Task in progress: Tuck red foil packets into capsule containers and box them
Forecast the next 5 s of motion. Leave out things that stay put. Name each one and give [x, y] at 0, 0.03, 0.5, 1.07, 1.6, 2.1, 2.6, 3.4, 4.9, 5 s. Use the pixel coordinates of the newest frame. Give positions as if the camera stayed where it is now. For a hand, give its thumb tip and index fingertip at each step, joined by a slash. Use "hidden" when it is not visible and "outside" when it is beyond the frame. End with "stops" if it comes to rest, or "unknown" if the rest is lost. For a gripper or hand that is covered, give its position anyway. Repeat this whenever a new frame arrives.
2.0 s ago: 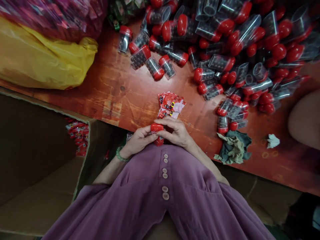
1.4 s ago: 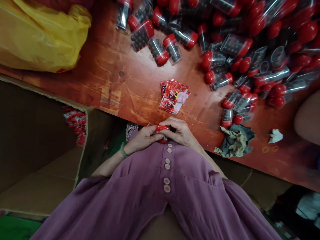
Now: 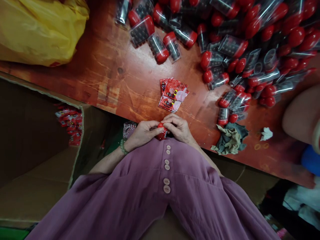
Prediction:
red-capped capsule with red foil wrapper: [162, 131] [162, 131] [160, 120] [160, 115] [160, 116] [160, 117] [161, 117] [162, 111] [164, 114] [165, 115]
left hand: [164, 129]/[165, 131] [164, 128]/[165, 131] [160, 118]/[161, 115] [156, 110]/[155, 103] [155, 108]/[153, 109] [154, 106]/[153, 113] [158, 112]/[160, 113] [153, 105]/[156, 106] [166, 129]/[167, 100] [164, 129]/[169, 104]
right hand: [163, 125]/[160, 126] [163, 124]/[160, 126] [164, 127]/[164, 113] [160, 128]/[160, 109] [161, 126]/[160, 111] [162, 126]/[159, 114] [165, 129]/[161, 113] [171, 111]/[170, 113] [174, 113]/[173, 110] [175, 113]/[174, 111]

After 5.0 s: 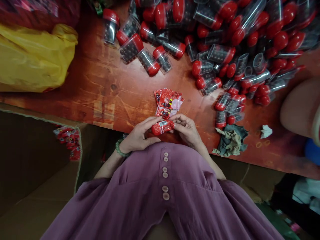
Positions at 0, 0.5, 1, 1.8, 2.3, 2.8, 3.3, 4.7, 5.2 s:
red-capped capsule with red foil wrapper: [162, 127] [165, 127] [168, 122] [170, 114] [170, 111] [169, 110] [161, 116] [163, 110] [164, 110]
left hand: [162, 142]/[165, 116] [164, 138]/[163, 127] [166, 132]/[166, 119] [169, 125]/[168, 117] [170, 123]/[168, 110] [166, 124]/[164, 119] [165, 106]/[169, 106] [163, 103]/[170, 106] [164, 101]/[173, 104]
right hand: [171, 124]/[170, 121] [175, 122]/[171, 121] [171, 121]/[171, 116] [169, 118]/[166, 110] [169, 116]/[166, 107] [170, 113]/[169, 109] [160, 124]/[161, 100] [159, 118]/[159, 112] [166, 121]/[169, 115]

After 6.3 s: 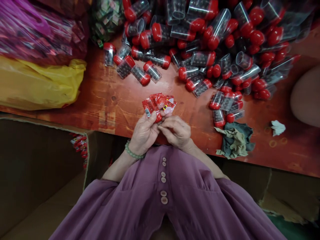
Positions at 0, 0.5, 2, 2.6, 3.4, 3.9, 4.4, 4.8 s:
red-capped capsule with red foil wrapper: [153, 113] [156, 124] [158, 131] [160, 130] [164, 132] [167, 130] [169, 133] [166, 131]
left hand: [158, 109]/[161, 108] [164, 131]/[161, 128] [158, 137]/[159, 131] [159, 135]/[160, 124] [159, 132]/[159, 130] [162, 141]/[162, 120] unknown
right hand: [160, 125]/[160, 127] [156, 123]/[154, 115] [165, 133]/[169, 133] [166, 130]/[166, 126] [170, 125]/[163, 125] [167, 122]/[167, 122] [170, 124]/[170, 124] [166, 128]/[168, 125]

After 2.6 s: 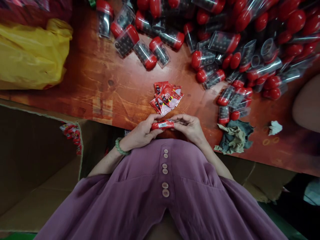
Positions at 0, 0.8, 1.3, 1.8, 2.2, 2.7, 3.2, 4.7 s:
red-capped capsule with red foil wrapper: [163, 125] [169, 127] [172, 126] [176, 129] [173, 127] [171, 124] [169, 122] [165, 138]
left hand: [162, 130]/[163, 118] [163, 127]/[162, 124] [168, 138]/[170, 115] unknown
right hand: [170, 125]/[170, 120] [177, 120]/[167, 119] [173, 117]/[172, 117] [178, 120]/[176, 119] [173, 124]/[175, 121] [170, 122]/[171, 118] [165, 120]/[169, 110] [164, 128]/[165, 132]

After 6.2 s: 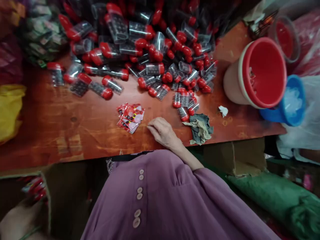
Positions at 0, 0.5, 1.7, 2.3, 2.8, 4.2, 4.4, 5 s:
clear capsule container with red cap: [183, 114] [183, 114] [180, 114] [166, 123] [166, 122] [160, 141] [159, 138] [158, 135]
red printed foil packet: [132, 123] [132, 123] [132, 123] [136, 122] [137, 122] [147, 132] [146, 131] [145, 129]
right hand: [148, 127]/[147, 128] [201, 127]/[201, 122] [182, 122]/[175, 116] [165, 124]/[161, 119] [165, 125]/[160, 118] [155, 134]/[147, 129] [155, 132]/[149, 129] [153, 128]/[148, 127]

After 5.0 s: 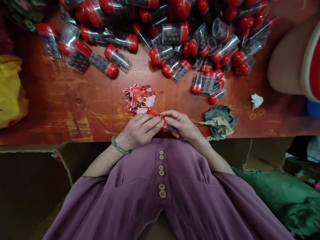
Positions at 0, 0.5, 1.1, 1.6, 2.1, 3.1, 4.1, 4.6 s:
clear capsule container with red cap: [169, 127] [165, 119] [154, 114] [157, 113] [157, 113] [154, 111] [141, 123] [63, 153]
red printed foil packet: [155, 118] [155, 110] [137, 104] [140, 99] [141, 95] [136, 96] [137, 116] [59, 153]
left hand: [158, 127]/[165, 124] [154, 126]/[145, 107] [147, 111]/[148, 110] [151, 113]/[146, 106] [151, 107]/[151, 103] [148, 107]/[146, 99] [151, 129]/[151, 120] [88, 151]/[82, 145]
right hand: [164, 118]/[159, 116] [165, 110]/[162, 109] [147, 120]/[148, 105] [154, 120]/[154, 109] [148, 119]/[152, 101] [150, 119]/[154, 100] [143, 135]/[143, 127] [136, 132]/[137, 124]

